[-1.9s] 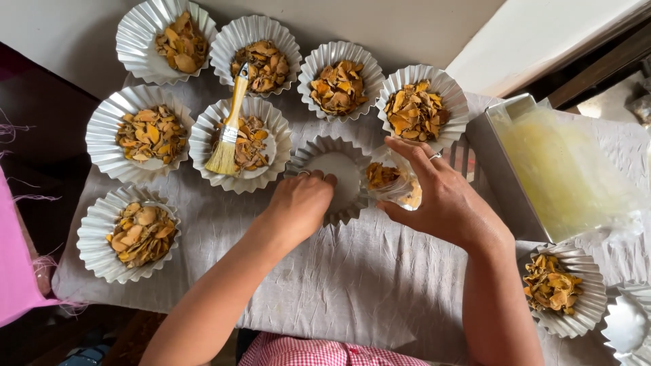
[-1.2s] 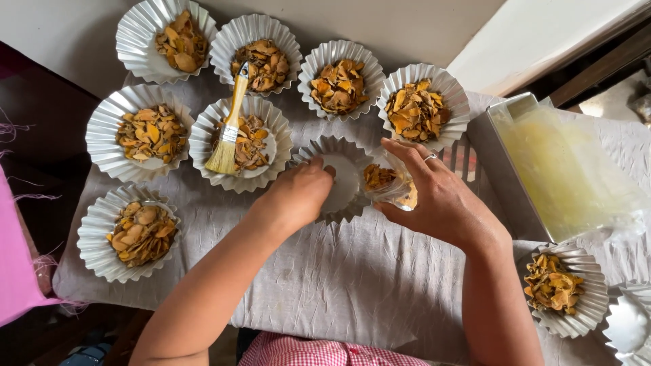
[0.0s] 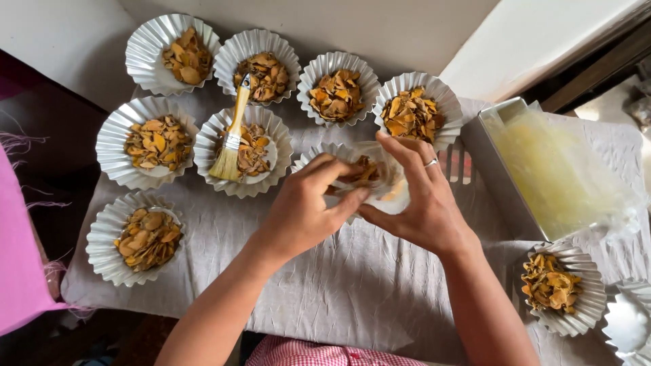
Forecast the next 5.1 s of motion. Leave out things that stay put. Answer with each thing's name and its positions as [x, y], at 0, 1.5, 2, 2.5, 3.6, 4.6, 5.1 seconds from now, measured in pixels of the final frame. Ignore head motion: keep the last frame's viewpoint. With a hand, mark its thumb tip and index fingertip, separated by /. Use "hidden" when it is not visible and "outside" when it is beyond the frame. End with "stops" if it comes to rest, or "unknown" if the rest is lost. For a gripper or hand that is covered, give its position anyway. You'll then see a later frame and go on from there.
clear plastic bag of dried slices: [366, 177] [568, 317] [647, 309] hidden hidden [636, 306] [636, 306]
fluted metal tin: [328, 175] [328, 175] [328, 175] [330, 187] [392, 213] [412, 194] [414, 200]
fluted metal tin of dried slices: [243, 150] [243, 150] [243, 150] [243, 150] [243, 150] [246, 151] [259, 160]
fluted metal tin of dried slices: [559, 289] [559, 289] [559, 289] [559, 289] [236, 291] [234, 245] [234, 245]
left hand: [366, 195]/[361, 176] [362, 273]/[337, 277] [335, 254]/[326, 250] [323, 232]/[324, 216] [200, 264]/[192, 255] [211, 130]/[208, 126] [230, 135]/[220, 136]
right hand: [359, 206]/[382, 136] [582, 311]/[590, 329] outside unknown

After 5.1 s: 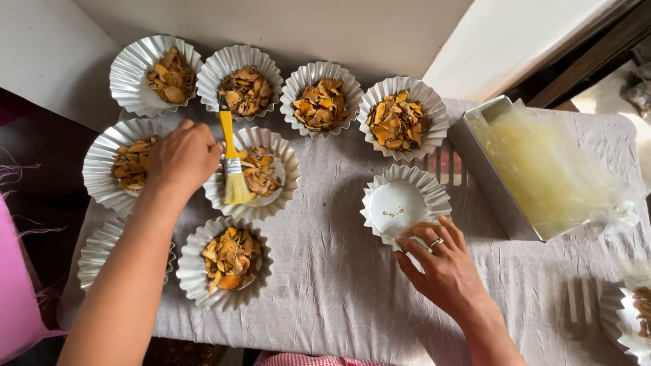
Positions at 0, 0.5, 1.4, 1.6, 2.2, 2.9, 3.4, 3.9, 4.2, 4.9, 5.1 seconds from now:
yellow-handled brush: [231, 155] [231, 155] [209, 285] [230, 297] [243, 212] [284, 186] [303, 201] [265, 184] [266, 185] [268, 182] [277, 184]
fluted metal tin: [406, 206] [417, 204] stops
fluted metal tin of dried slices: [250, 173] [327, 186] [329, 181] stops
fluted metal tin of dried slices: [224, 263] [224, 263] [224, 263] [225, 257] [234, 159] stops
dried brown slice: hidden hidden hidden hidden hidden [360, 178] [366, 180] [384, 203] [396, 218] stops
left hand: [219, 150]/[210, 151] [287, 169]/[278, 182] [214, 280]/[218, 283] [229, 301]/[232, 299] [244, 213]/[235, 210] [315, 185]/[309, 175] [321, 191]/[314, 183] [278, 174]/[267, 167] [280, 176]/[268, 168] [286, 175]/[276, 167] [291, 178]/[282, 169]
right hand: [397, 252]/[398, 240] [418, 253]/[419, 238] [384, 239]/[380, 218] [339, 201]/[332, 184] [330, 190]/[331, 173] [378, 175]/[361, 170] [384, 178]/[373, 181] [345, 185]/[344, 176] [327, 174]/[332, 174] [414, 206]/[420, 204] [360, 197]/[361, 187]

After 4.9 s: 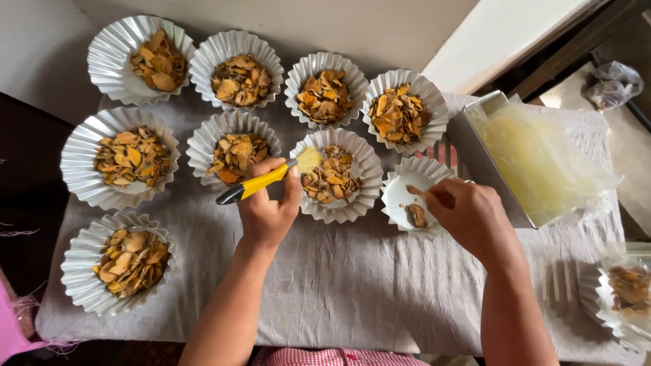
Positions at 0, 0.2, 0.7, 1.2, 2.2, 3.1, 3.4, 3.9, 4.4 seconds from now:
yellow-handled brush: [272, 176] [282, 178] [278, 189] [280, 183] [304, 193] [280, 180] [294, 193] [278, 183] [275, 187]
left hand: [294, 169]/[285, 160] [301, 171]/[291, 162] [308, 180]/[297, 172] [301, 173]/[288, 164] [326, 187]/[319, 180] [303, 172]/[290, 162] [316, 184]/[304, 176] [304, 173]/[290, 164] [302, 175]/[287, 170]
right hand: [420, 197]/[424, 195] [366, 189]/[366, 180] [336, 173]/[338, 175] [411, 194]/[416, 194] [358, 160]/[357, 155] [331, 170]/[335, 168] [353, 163]/[348, 164] [371, 190]/[373, 182] [337, 194]/[346, 199]

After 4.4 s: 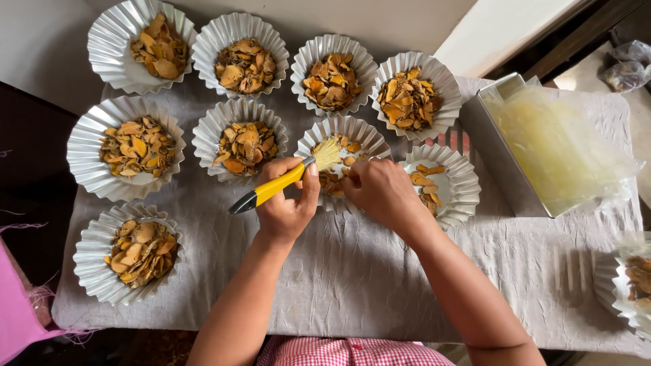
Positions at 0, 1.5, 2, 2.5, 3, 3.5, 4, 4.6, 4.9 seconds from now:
left hand: [314, 166]/[299, 160] [323, 169]/[312, 163] [307, 158]/[294, 151] [309, 170]/[293, 160] [322, 173]/[313, 164] [309, 160]/[297, 151] [306, 160]/[293, 151] [315, 167]/[304, 160] [310, 165]/[301, 159]
right hand: [348, 185]/[357, 191] [388, 153]/[388, 148] [359, 183]/[357, 171] [343, 164]/[342, 156] [376, 157]/[374, 153] [376, 179]/[376, 162] [344, 178]/[346, 171] [355, 154]/[352, 148] [358, 146]/[354, 140]

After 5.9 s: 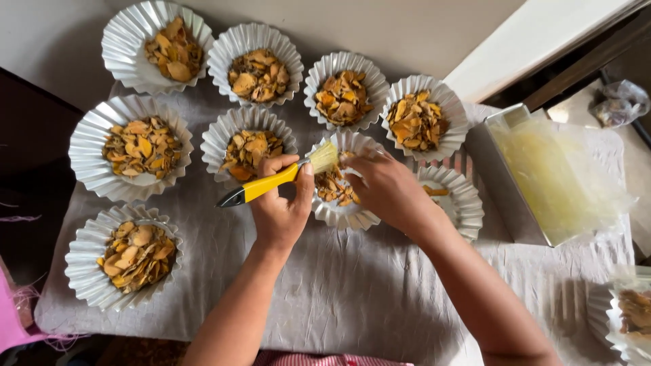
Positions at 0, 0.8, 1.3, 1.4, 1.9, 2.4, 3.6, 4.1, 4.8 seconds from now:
yellow-handled brush: [280, 177] [297, 198] [299, 190] [296, 190] [290, 192] [282, 190] [291, 187] [292, 187] [279, 180]
left hand: [307, 167]/[296, 159] [330, 188]/[324, 182] [321, 181]/[315, 174] [318, 178]/[313, 171] [313, 175]/[303, 165] [315, 182]/[308, 174] [319, 175]/[308, 164] [322, 184]/[316, 178] [307, 170]/[299, 163]
right hand: [349, 177]/[347, 166] [360, 179]/[364, 173] [436, 197]/[435, 191] [427, 194]/[426, 183] [339, 176]/[345, 169] [361, 178]/[355, 167] [335, 188]/[339, 186] [362, 170]/[359, 166] [368, 199]/[365, 183]

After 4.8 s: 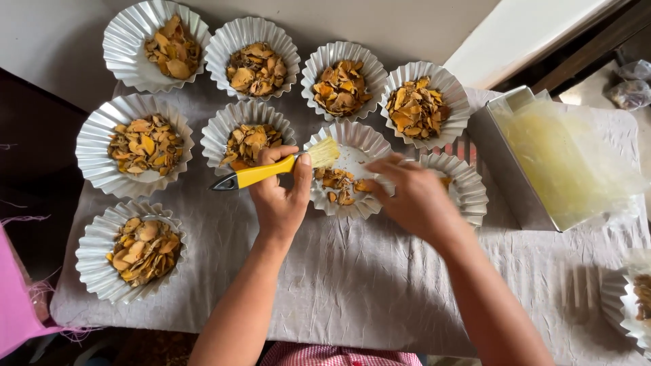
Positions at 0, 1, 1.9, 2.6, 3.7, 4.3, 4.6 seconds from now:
yellow-handled brush: [277, 168] [275, 171] [259, 172] [260, 171] [276, 171] [293, 177] [286, 171]
left hand: [304, 157]/[296, 149] [307, 163]/[302, 159] [283, 155]/[276, 150] [285, 155]/[276, 151] [306, 159]/[297, 155] [318, 166]/[312, 158] [312, 162]/[304, 152]
right hand: [368, 185]/[364, 169] [362, 154]/[358, 143] [350, 173]/[353, 157] [315, 168]/[324, 164] [427, 193]/[427, 186] [360, 200]/[359, 184] [342, 192]/[343, 177]

